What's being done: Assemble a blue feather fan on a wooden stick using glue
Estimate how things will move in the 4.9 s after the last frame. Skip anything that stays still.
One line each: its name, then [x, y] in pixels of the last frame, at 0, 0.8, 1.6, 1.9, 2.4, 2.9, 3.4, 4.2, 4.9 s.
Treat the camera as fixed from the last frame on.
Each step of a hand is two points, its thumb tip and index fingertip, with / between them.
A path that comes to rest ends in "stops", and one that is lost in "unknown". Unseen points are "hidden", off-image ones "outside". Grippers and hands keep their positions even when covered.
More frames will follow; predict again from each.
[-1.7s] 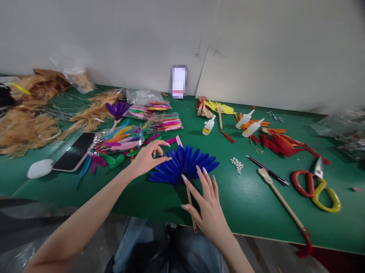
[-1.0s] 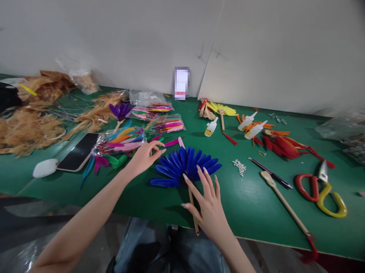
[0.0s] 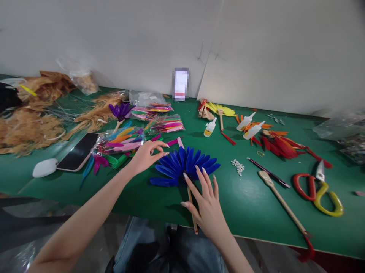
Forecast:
blue feather: hidden hidden [178, 230] [176, 229] [174, 229] [174, 225] [173, 223] [188, 202] [185, 195]
left hand: [167, 153]/[168, 148] [174, 156]/[172, 145] [158, 186]/[155, 176] [157, 179]/[153, 177] [157, 179]/[155, 175] [155, 179]/[153, 177] [157, 173]/[157, 174] stops

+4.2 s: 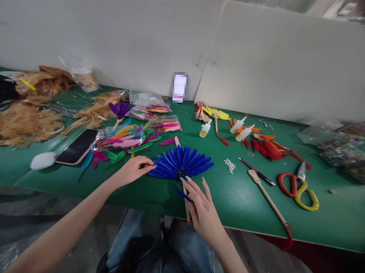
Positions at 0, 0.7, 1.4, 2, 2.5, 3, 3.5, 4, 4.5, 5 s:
blue feather: [182, 195] [180, 189] [179, 189] [191, 186] [157, 217] [154, 209] [147, 191] [158, 200] [141, 192] [138, 191]
left hand: [156, 167]/[154, 169] [156, 166]/[154, 169] [156, 166]/[154, 168] [149, 162]/[149, 161] [163, 220]/[172, 216] [160, 208]/[165, 197] [150, 187]/[153, 182] [163, 196]/[165, 191] [144, 185]/[145, 181] [142, 186]/[143, 180]
right hand: [189, 201]/[181, 195] [190, 195]/[179, 187] [190, 196]/[180, 191] [197, 195]/[189, 183] [169, 224]/[170, 232] [165, 226]/[166, 245] [175, 223]/[174, 243] [173, 222]/[170, 220] [179, 220]/[176, 225] [182, 218]/[176, 224]

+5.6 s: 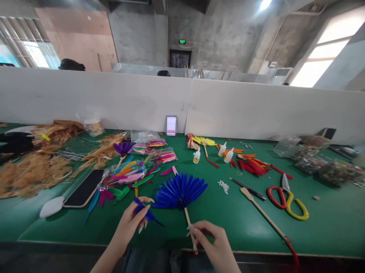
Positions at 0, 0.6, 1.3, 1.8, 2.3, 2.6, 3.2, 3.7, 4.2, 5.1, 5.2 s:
blue feather: [147, 212] [143, 211] [148, 202] [169, 194] [166, 188] [162, 188] [171, 192] [158, 176] [163, 178] [170, 185] [169, 183]
left hand: [151, 205]/[150, 202] [149, 206]/[149, 203] [153, 196]/[150, 189] [173, 192]/[172, 185] [170, 187]/[169, 180] [168, 187]/[167, 180] [177, 193]/[177, 186] [163, 173]/[161, 171] [167, 175]/[163, 175] [173, 180]/[169, 180] [173, 178]/[169, 177]
right hand: [194, 223]/[189, 229] [205, 197]/[202, 196] [198, 200]/[195, 201] [183, 201]/[181, 208] [190, 199]/[187, 209] [191, 203]/[192, 213] [178, 205]/[181, 218] [196, 212]/[196, 226] [199, 211]/[194, 212] [193, 211]/[190, 193] [191, 208]/[191, 188]

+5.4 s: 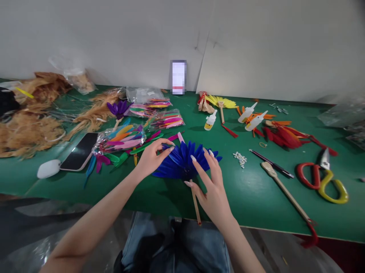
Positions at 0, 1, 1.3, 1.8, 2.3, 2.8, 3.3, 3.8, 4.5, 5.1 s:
left hand: [172, 148]/[172, 147] [175, 153]/[171, 156] [176, 156]/[167, 156] [167, 145]/[164, 151] [172, 149]/[169, 152] [172, 147]/[168, 151] [172, 151]/[171, 150] [160, 145]/[160, 147] [166, 151]/[168, 147] [184, 194]/[189, 170]
right hand: [192, 181]/[194, 160] [189, 187]/[190, 167] [189, 187]/[186, 169] [190, 187]/[185, 169] [190, 186]/[185, 169] [189, 186]/[185, 169] [189, 187]/[186, 168] [189, 191]/[187, 171] [194, 186]/[190, 169] [198, 190]/[192, 173]

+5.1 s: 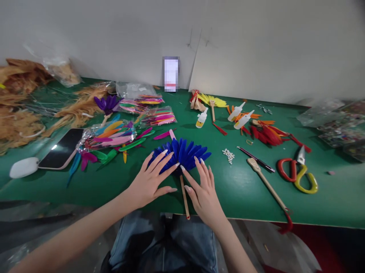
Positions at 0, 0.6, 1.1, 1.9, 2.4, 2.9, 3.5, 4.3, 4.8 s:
left hand: [174, 190]/[180, 166] [174, 191]/[178, 167] [150, 143]/[154, 142] [157, 147]/[154, 150] [161, 144]/[156, 147] [161, 143]/[157, 146] [158, 146]/[153, 151] [154, 143]/[153, 149] [165, 146]/[160, 149]

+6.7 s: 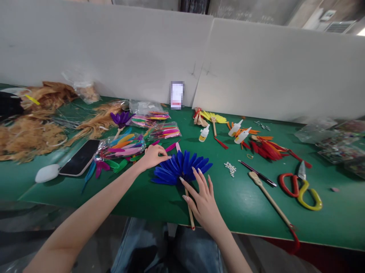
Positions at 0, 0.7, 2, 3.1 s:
left hand: [171, 157]/[167, 161] [164, 153]/[162, 157] [165, 157]/[162, 160] [162, 156]/[161, 160]

